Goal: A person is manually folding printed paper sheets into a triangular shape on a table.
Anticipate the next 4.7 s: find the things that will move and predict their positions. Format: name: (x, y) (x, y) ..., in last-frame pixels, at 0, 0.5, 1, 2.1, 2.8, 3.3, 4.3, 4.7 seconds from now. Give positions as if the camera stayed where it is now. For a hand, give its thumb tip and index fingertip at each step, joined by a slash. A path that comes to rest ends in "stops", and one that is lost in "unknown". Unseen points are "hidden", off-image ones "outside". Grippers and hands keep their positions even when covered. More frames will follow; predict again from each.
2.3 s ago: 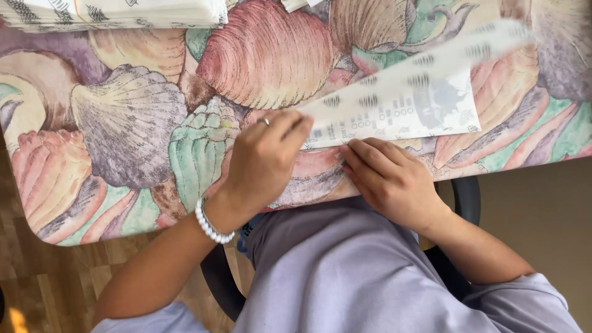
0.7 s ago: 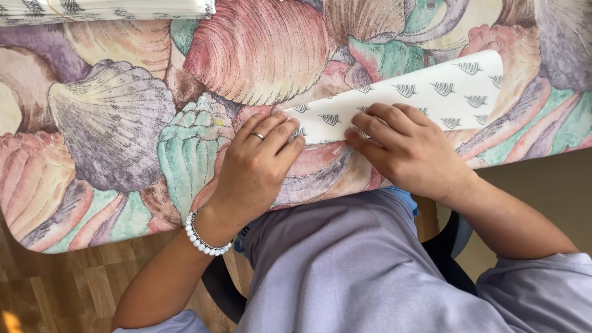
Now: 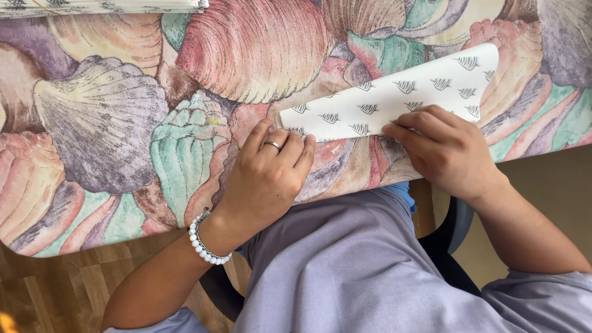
folded leaf-print paper wrapper: (398, 100) (397, 101) (396, 102) (402, 100) (385, 102) (389, 100) (389, 101) (379, 109)
left hand: (298, 148)/(309, 139) (299, 150)/(313, 139) (301, 142)/(309, 144) (316, 143)/(315, 118) (284, 151)/(345, 125) (296, 145)/(339, 131) (308, 135)/(321, 131) (314, 97)/(323, 103)
right hand: (407, 128)/(386, 128) (427, 126)/(408, 126) (420, 127)/(409, 130) (347, 137)/(336, 117) (454, 58)/(462, 49) (443, 122)/(423, 123) (452, 65)/(454, 51) (371, 101)/(370, 59)

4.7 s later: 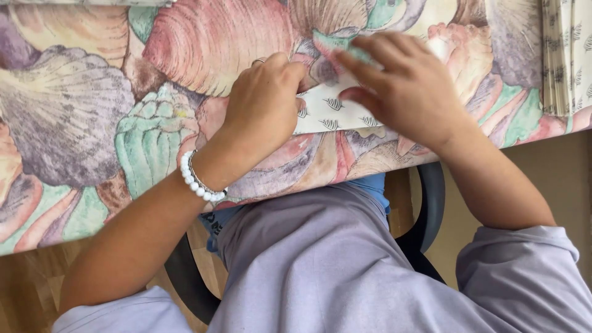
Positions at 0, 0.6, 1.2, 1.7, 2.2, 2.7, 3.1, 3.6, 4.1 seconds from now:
folded leaf-print paper wrapper: (347, 104) (374, 82) outside outside stops
left hand: (285, 91)/(293, 97) (318, 78)/(316, 74) outside outside outside outside outside outside outside
right hand: (337, 95)/(335, 54) (552, 43)/outside outside outside outside outside outside outside outside

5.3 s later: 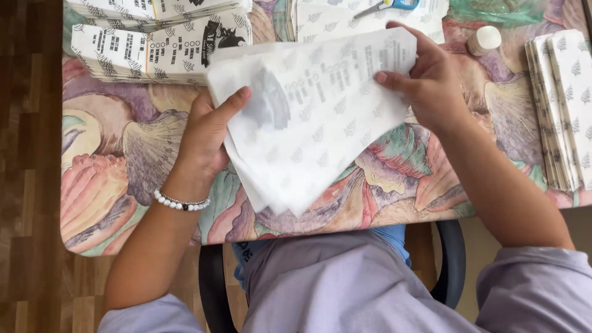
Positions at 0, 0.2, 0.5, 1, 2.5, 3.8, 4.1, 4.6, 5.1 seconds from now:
bunch of translucent printed paper sheets: (310, 116) (318, 118) (328, 140) (354, 161) (366, 139) (357, 150) (348, 158) (357, 170) (350, 160)
left hand: (248, 92)/(243, 78) (265, 122)/(264, 99) (277, 140)/(257, 109) (283, 166)/(285, 158) (289, 168)/(281, 160) (278, 163)/(274, 147) (271, 169)/(279, 164) (275, 169)/(288, 164) (266, 158)/(271, 150)
right hand: (378, 81)/(385, 32) (394, 115)/(413, 66) (410, 138)/(442, 95) (438, 157)/(476, 121) (436, 172)/(457, 152) (415, 171)/(447, 134) (422, 163)/(456, 137) (410, 173)/(442, 147) (410, 164)/(436, 141)

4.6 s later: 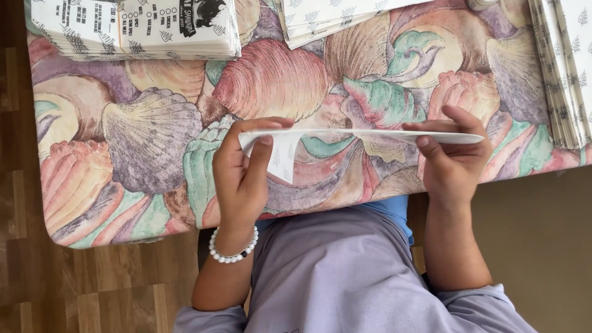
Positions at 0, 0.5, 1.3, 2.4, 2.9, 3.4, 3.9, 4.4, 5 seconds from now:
bunch of translucent printed paper sheets: (356, 135) (348, 126) (348, 126) (332, 111) (327, 110) (347, 150) (345, 125) stops
left hand: (266, 133)/(281, 128) (256, 123)/(262, 115) (246, 137)/(256, 131) (245, 127)/(252, 127) (243, 128)/(251, 125) (268, 158)/(261, 136) (289, 67)/(287, 71) (291, 63)/(295, 68) (292, 67)/(292, 68)
right hand: (412, 139)/(445, 108) (412, 129)/(438, 103) (417, 129)/(460, 96) (440, 118)/(472, 71) (392, 87)/(395, 83) (413, 88)/(410, 92) (361, 65)/(357, 72) (359, 74)/(351, 72) (365, 82)/(345, 72)

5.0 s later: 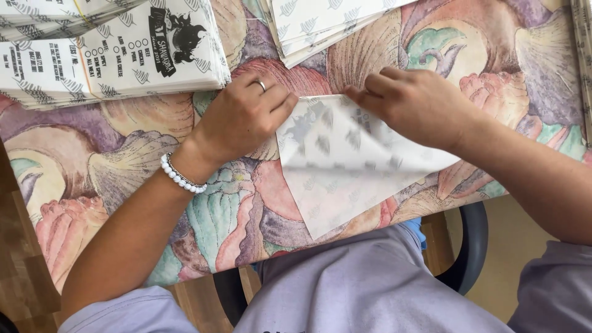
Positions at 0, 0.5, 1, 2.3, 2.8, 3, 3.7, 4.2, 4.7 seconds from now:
bunch of translucent printed paper sheets: (352, 153) (350, 153) (350, 160) (363, 158) (366, 158) (367, 156) (368, 159) (369, 157) (363, 156)
left hand: (290, 97)/(290, 97) (286, 98)/(277, 115) (290, 100)/(291, 101) (309, 131)/(328, 109) (307, 128)/(324, 94) (311, 134)/(323, 97) (308, 130)/(335, 97) (310, 133)/(339, 101) (316, 127)/(349, 96)
right hand: (374, 101)/(350, 90) (372, 106)/(338, 94) (372, 105)/(335, 95) (371, 107)/(334, 94) (375, 110)/(333, 96) (422, 86)/(380, 88) (436, 102)/(391, 93) (435, 103)/(384, 93) (425, 106)/(396, 89)

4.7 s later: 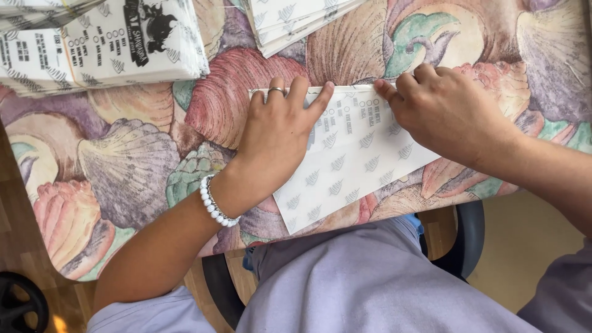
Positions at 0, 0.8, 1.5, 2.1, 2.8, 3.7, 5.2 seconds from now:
bunch of translucent printed paper sheets: (342, 148) (345, 145) (343, 148) (340, 146) (338, 144) (342, 146) (357, 70)
left hand: (293, 116)/(327, 85) (307, 121)/(340, 82) (302, 121)/(328, 86) (277, 105)/(283, 66) (268, 82)/(269, 106) (291, 111)/(308, 86) (270, 137)/(276, 124)
right hand: (409, 96)/(380, 78) (435, 95)/(426, 97) (408, 71)/(411, 84) (422, 86)/(421, 95) (422, 83)/(426, 105) (366, 93)/(367, 87) (370, 107)/(383, 80)

